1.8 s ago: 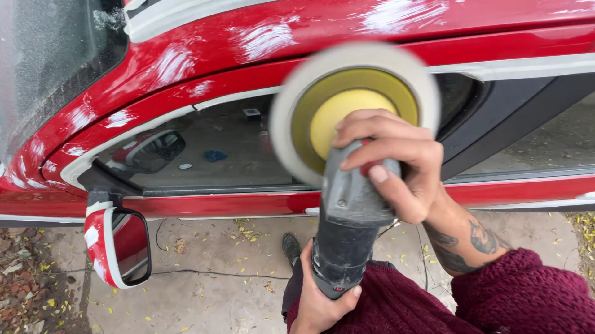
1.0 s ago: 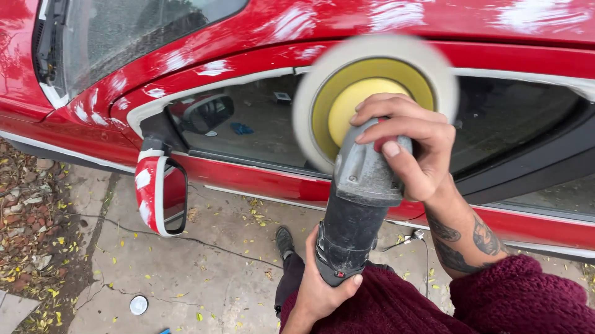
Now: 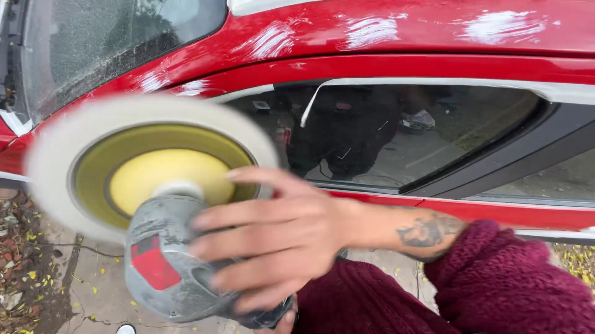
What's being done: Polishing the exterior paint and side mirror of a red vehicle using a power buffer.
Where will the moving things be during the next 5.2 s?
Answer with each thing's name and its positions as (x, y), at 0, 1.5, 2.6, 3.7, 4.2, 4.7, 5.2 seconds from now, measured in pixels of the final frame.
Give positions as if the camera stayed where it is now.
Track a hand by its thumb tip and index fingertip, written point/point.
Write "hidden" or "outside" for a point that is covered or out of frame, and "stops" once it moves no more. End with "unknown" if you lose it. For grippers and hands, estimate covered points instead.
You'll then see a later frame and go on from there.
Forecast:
power buffer with yellow and white pad: (172, 227) (198, 153) (153, 207) (83, 239) (226, 166) (474, 169) (343, 170)
strip of white masking tape: (330, 82) (354, 51) (376, 56) (360, 47) (427, 116) stops
left hand: (285, 333)/(278, 324) (294, 256)/(288, 243) (281, 271)/(262, 255) (239, 281)/(216, 269) (286, 273)/(269, 249) (394, 289)/(382, 226) (331, 302)/(312, 238)
right hand: (248, 283)/(231, 261) (356, 55)/(342, 51) (274, 112)/(251, 103) (287, 64)/(271, 54) (343, 208)/(334, 194) (538, 203)/(483, 159) (366, 159)/(332, 141)

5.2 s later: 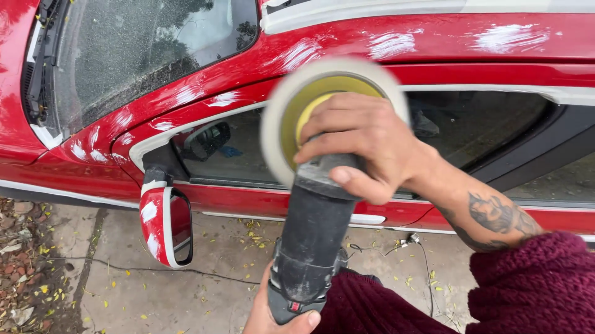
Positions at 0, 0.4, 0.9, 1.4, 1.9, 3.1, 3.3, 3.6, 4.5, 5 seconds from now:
power buffer with yellow and white pad: (324, 181) (239, 192) (396, 183) (374, 186) (269, 208) (275, 216) (271, 220) (319, 206) (290, 218) (293, 205)
left hand: (317, 309)/(301, 247) (307, 310)/(293, 250) (350, 303)/(333, 244) (354, 312)/(338, 253) (290, 321)/(283, 278) (299, 323)/(289, 285) (299, 312)/(287, 285) (322, 306)/(306, 269) (312, 308)/(307, 289) (321, 304)/(323, 289)
right hand: (337, 172)/(308, 154) (207, 202)/(200, 191) (427, 201)/(385, 168) (393, 196)/(362, 169) (248, 217)/(235, 203) (256, 242)/(241, 224) (257, 253)/(238, 235) (319, 245)/(298, 222) (268, 247)/(253, 229) (261, 197)/(256, 177)

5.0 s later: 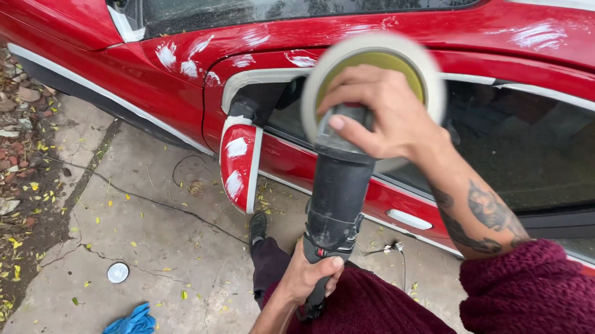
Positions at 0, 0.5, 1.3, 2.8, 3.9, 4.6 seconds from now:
power buffer with yellow and white pad: (351, 153) (316, 152) (281, 155) (371, 177) (290, 152) (422, 151)
left hand: (343, 262)/(341, 250) (319, 243)/(321, 246) (294, 250)/(298, 241) (349, 278)/(340, 247) (272, 266)/(279, 246) (347, 265)/(346, 220)
right hand: (337, 128)/(330, 110) (296, 105)/(294, 107) (256, 84)/(257, 101) (382, 168)/(361, 154) (276, 123)/(271, 116) (496, 101)/(446, 97)

